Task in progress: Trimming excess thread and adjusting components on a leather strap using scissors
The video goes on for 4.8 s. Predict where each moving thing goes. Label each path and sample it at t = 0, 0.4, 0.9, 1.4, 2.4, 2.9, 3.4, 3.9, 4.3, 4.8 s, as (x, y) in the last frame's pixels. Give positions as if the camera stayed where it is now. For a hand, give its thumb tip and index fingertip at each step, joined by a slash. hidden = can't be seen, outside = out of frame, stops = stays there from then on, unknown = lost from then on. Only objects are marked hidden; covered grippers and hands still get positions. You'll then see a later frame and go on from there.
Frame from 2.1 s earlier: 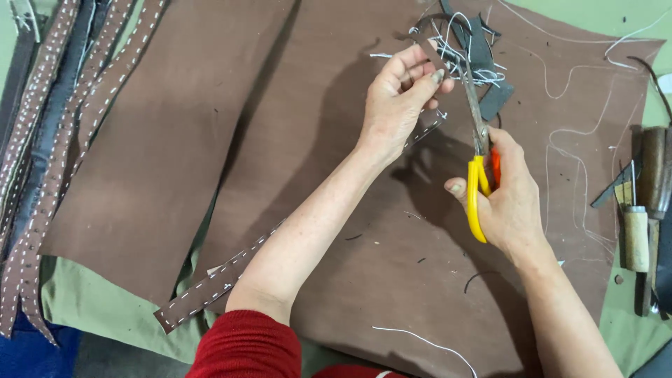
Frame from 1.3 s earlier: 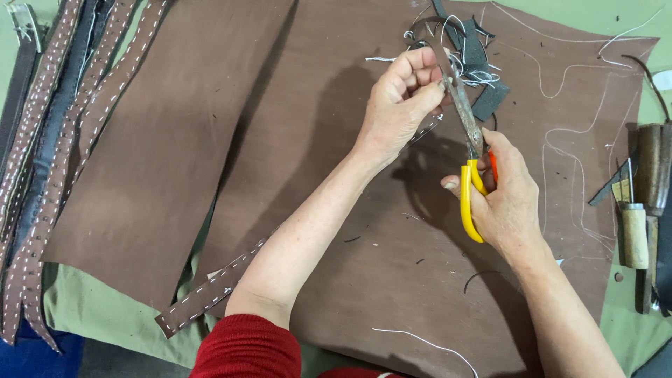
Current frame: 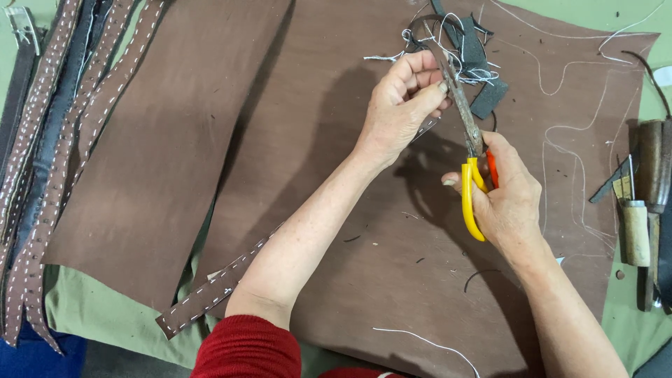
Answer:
short thin brown leather strip: (434, 48) (434, 49) (432, 47) (437, 53) (440, 58) (443, 63) (442, 60) (437, 55) stops
left hand: (442, 89)/(443, 65) (443, 87)/(444, 65) (443, 85)/(444, 62) (442, 81)/(444, 75) (442, 81)/(446, 83) (447, 88)/(454, 89) (445, 87)/(451, 85) (442, 83)/(444, 80) stops

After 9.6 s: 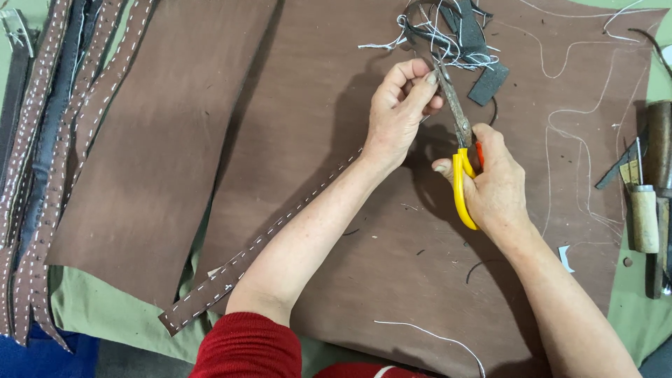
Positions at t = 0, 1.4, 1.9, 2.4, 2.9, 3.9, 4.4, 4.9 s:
yellow and orange handled scissors: (464, 139) (464, 138) (461, 139) (459, 139) (459, 138) (459, 139) (512, 125) (498, 123)
left hand: (433, 77)/(432, 73) (433, 75)/(433, 65) (432, 78)/(430, 72) (429, 78)/(428, 73) (426, 81)/(425, 77) (432, 87)/(445, 79) (432, 76)/(430, 76) (439, 78)/(437, 68)
right hand: (434, 163)/(470, 137) (430, 167)/(469, 132) (430, 168)/(465, 136) (431, 168)/(463, 136) (434, 168)/(462, 137) (436, 168)/(461, 139) (552, 121)/(487, 128) (462, 161)/(503, 121)

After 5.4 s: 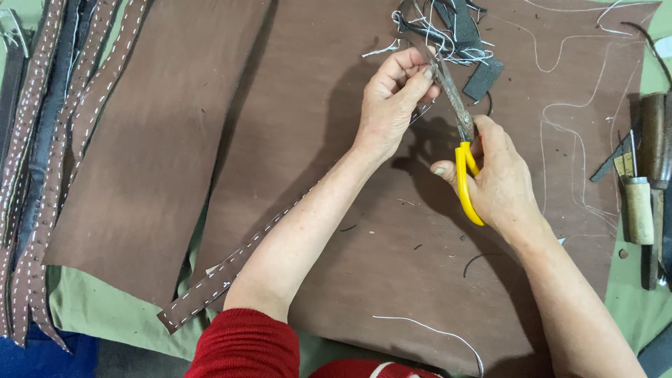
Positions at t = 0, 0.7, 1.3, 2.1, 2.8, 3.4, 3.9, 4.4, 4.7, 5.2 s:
left hand: (429, 70)/(431, 57) (432, 73)/(429, 62) (433, 76)/(429, 61) (432, 78)/(428, 64) (425, 75)/(429, 71) (421, 77)/(426, 75) stops

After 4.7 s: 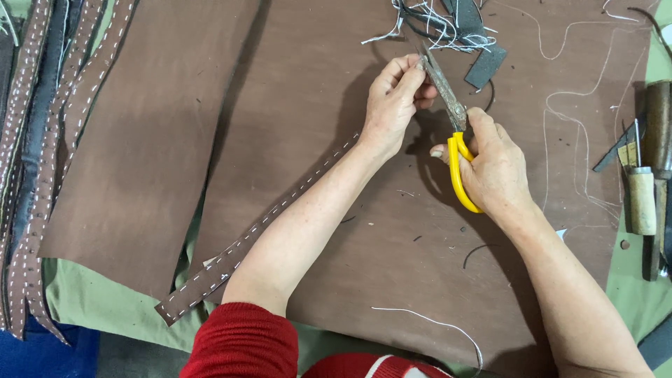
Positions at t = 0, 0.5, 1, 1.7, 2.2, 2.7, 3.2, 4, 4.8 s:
yellow and orange handled scissors: (459, 124) (459, 125) (460, 126) (467, 124) (505, 103) (529, 96) (514, 103) (497, 104) (458, 131)
short thin brown leather strip: (417, 45) (417, 45) (417, 45) (420, 46) (434, 58) (478, 100) (482, 99) (442, 48) (426, 41)
left hand: (422, 67)/(428, 68) (421, 68)/(429, 69) (421, 67)/(427, 69) (424, 61)/(426, 68) (432, 62)/(431, 67) (477, 108)/(473, 114) (466, 82)/(479, 99) (445, 71)/(443, 59) (429, 67)/(428, 43)
right hand: (433, 150)/(463, 120) (432, 151)/(463, 120) (434, 150)/(463, 123) (447, 143)/(472, 126) (479, 128)/(498, 98) (486, 128)/(507, 93) (475, 134)/(494, 102) (472, 131)/(483, 106) (431, 159)/(463, 122)

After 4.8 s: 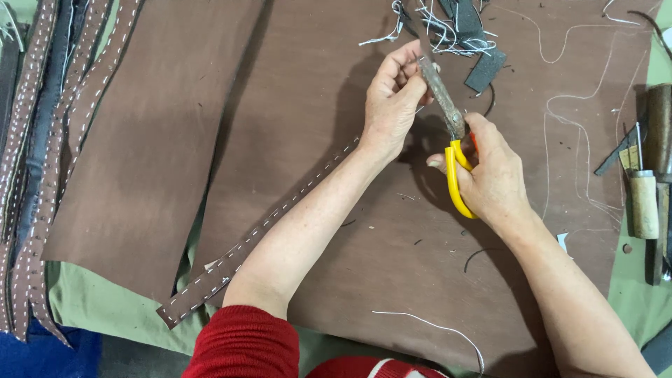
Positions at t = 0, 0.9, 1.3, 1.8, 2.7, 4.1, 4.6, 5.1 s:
yellow and orange handled scissors: (457, 132) (480, 118) (458, 119) (478, 109) (464, 123) (511, 103) (575, 91) (596, 78)
short thin brown leather strip: (424, 44) (451, 79) (436, 85) (452, 99) (433, 96) (448, 119) (445, 88) (436, 63)
left hand: (427, 69)/(426, 46) (450, 85)/(447, 71) (435, 102)/(448, 93) (452, 81)/(452, 88) (394, 43)/(397, 91) (460, 96)/(452, 100) (451, 136)/(456, 130) (441, 99)/(455, 79)
right hand: (430, 161)/(461, 124) (451, 142)/(483, 113) (448, 148)/(459, 109) (452, 142)/(481, 98) (434, 151)/(464, 113) (488, 126)/(500, 93) (597, 78)/(556, 84) (560, 99)/(590, 80)

